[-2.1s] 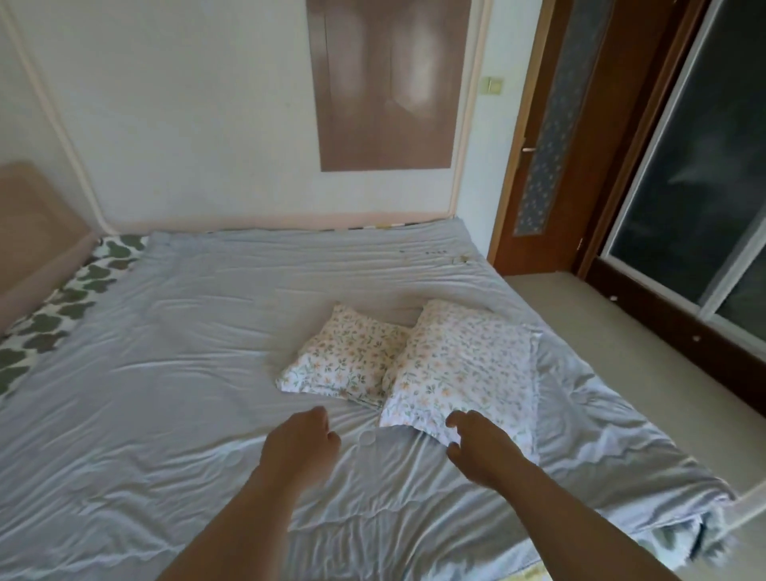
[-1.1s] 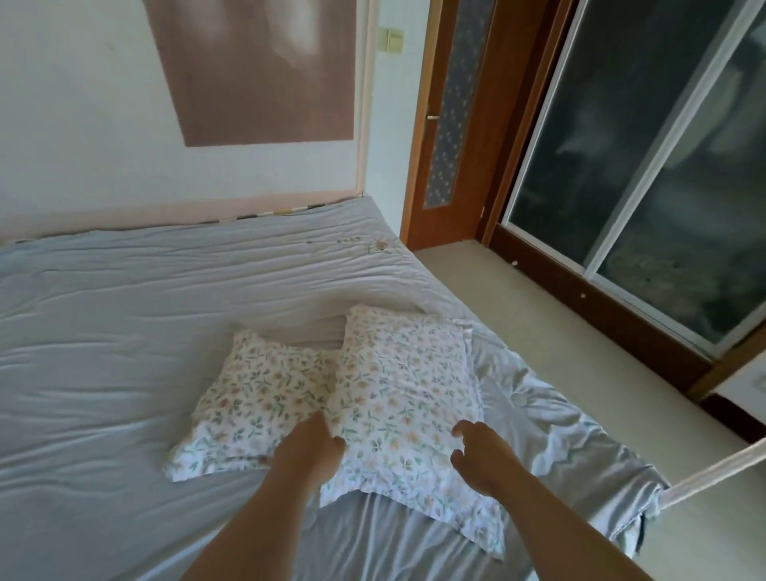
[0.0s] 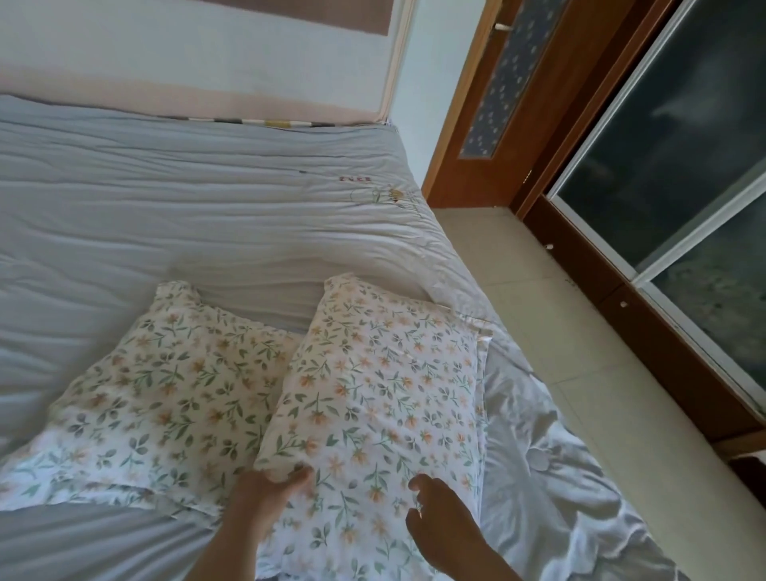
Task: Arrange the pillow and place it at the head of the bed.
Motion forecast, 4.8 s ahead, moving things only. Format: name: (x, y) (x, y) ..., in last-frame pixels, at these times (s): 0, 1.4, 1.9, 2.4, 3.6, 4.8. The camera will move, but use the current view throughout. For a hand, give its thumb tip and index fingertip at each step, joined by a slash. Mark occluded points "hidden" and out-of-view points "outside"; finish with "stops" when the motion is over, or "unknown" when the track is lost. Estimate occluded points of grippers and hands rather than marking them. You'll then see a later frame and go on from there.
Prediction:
floral pillow: (377, 425) (349, 415) hidden hidden hidden outside
right hand: (410, 505)/(406, 479) (513, 494)/(526, 434) unknown

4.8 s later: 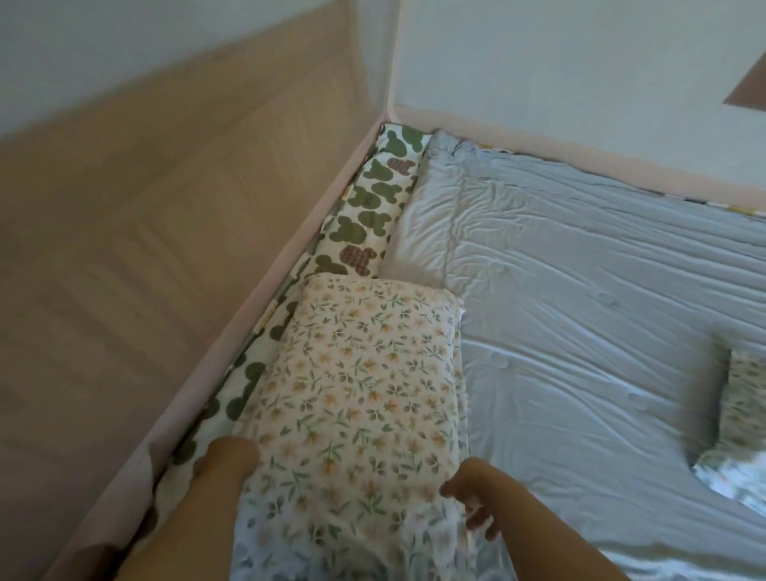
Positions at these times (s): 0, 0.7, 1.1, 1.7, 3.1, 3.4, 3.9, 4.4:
floral pillow: (740, 431) (740, 431) (740, 431) (740, 431) outside outside (642, 388) (496, 320)
left hand: (240, 433)/(226, 442) (570, 396)/(551, 408) outside outside outside outside outside/(757, 478) (505, 302)/(485, 315)
right hand: (442, 485)/(462, 484) (726, 513)/(758, 539) outside outside outside outside outside (707, 298)/(697, 282)

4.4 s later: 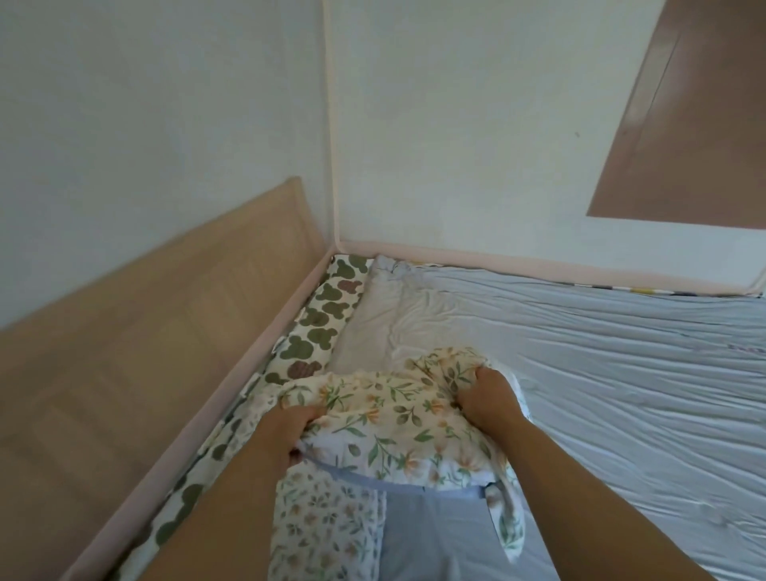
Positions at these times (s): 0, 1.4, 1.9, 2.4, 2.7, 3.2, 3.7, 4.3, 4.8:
floral pillow: (323, 527) (323, 527) (323, 527) (323, 527) (323, 527) (323, 527) (320, 426) (323, 426) (311, 509)
floral pillow: (395, 419) (358, 347) (358, 347) (358, 347) (356, 347) (361, 347) (367, 341) stops
left hand: (325, 410)/(321, 421) (314, 393)/(299, 382) (317, 447)/(285, 426) (330, 438)/(312, 416) (328, 447)/(316, 427) (325, 447)/(315, 428) (329, 441)/(313, 424) (327, 434)/(316, 427) (318, 550)/(297, 506)
right hand: (463, 390)/(467, 378) (371, 378)/(389, 367) (367, 436)/(376, 443) (366, 392)/(380, 399) (361, 383)/(373, 392) (385, 393)/(394, 394) (366, 423)/(380, 443) (354, 439)/(363, 439) (345, 574)/(363, 576)

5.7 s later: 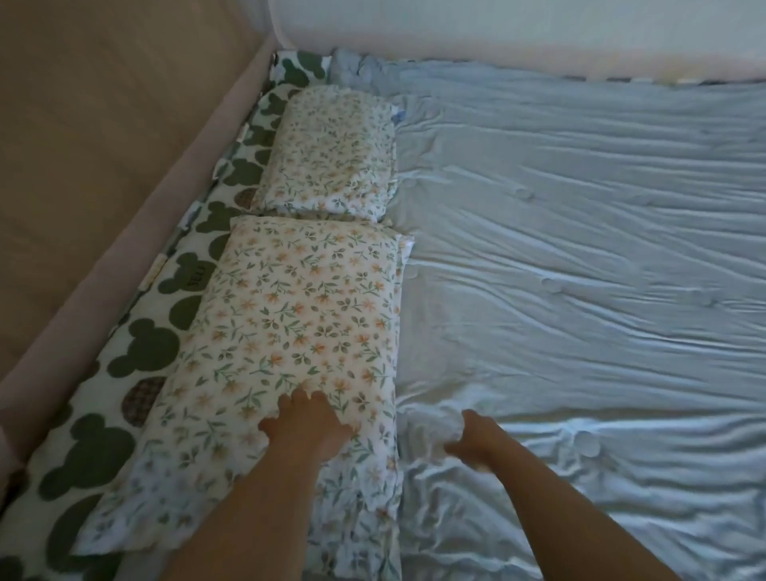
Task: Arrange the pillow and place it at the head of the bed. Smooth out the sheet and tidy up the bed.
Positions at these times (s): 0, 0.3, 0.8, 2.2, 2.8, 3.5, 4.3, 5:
left hand: (352, 422)/(314, 393) (443, 471)/(396, 425) outside unknown
right hand: (442, 441)/(465, 414) (558, 473)/(569, 433) outside unknown

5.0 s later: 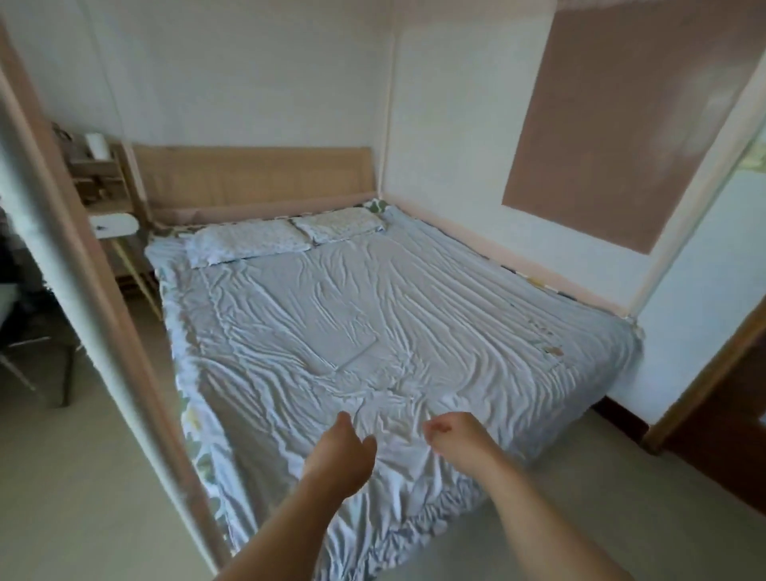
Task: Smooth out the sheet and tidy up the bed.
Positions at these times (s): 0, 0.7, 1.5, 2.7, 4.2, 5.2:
grey bed sheet: (383, 317) (383, 317) (364, 382) (394, 372) (423, 330) (468, 310)
left hand: (369, 431)/(345, 417) (322, 521)/(309, 514) (290, 566)/(291, 562) (420, 495)/(413, 481) (491, 435)/(488, 434) (535, 391)/(532, 395)
right hand: (427, 429)/(422, 440) (392, 477)/(386, 488) (370, 538)/(356, 524) (473, 462)/(459, 453) (525, 408)/(530, 409) (563, 369)/(567, 372)

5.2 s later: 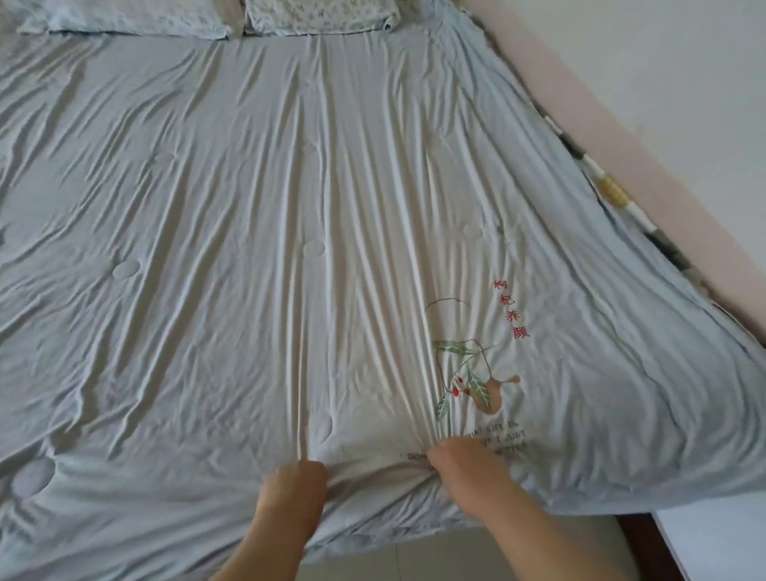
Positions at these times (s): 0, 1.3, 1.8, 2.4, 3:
grey bed sheet: (227, 204) (431, 209) (438, 203) (452, 210) (446, 210)
left hand: (309, 481)/(317, 475) (554, 430)/(557, 424) (554, 434)/(557, 436) (553, 434)/(561, 439) (565, 450)/(568, 442)
right hand: (446, 456)/(447, 474) (674, 436)/(666, 420) (707, 353)/(699, 345) (745, 351)/(737, 336) outside

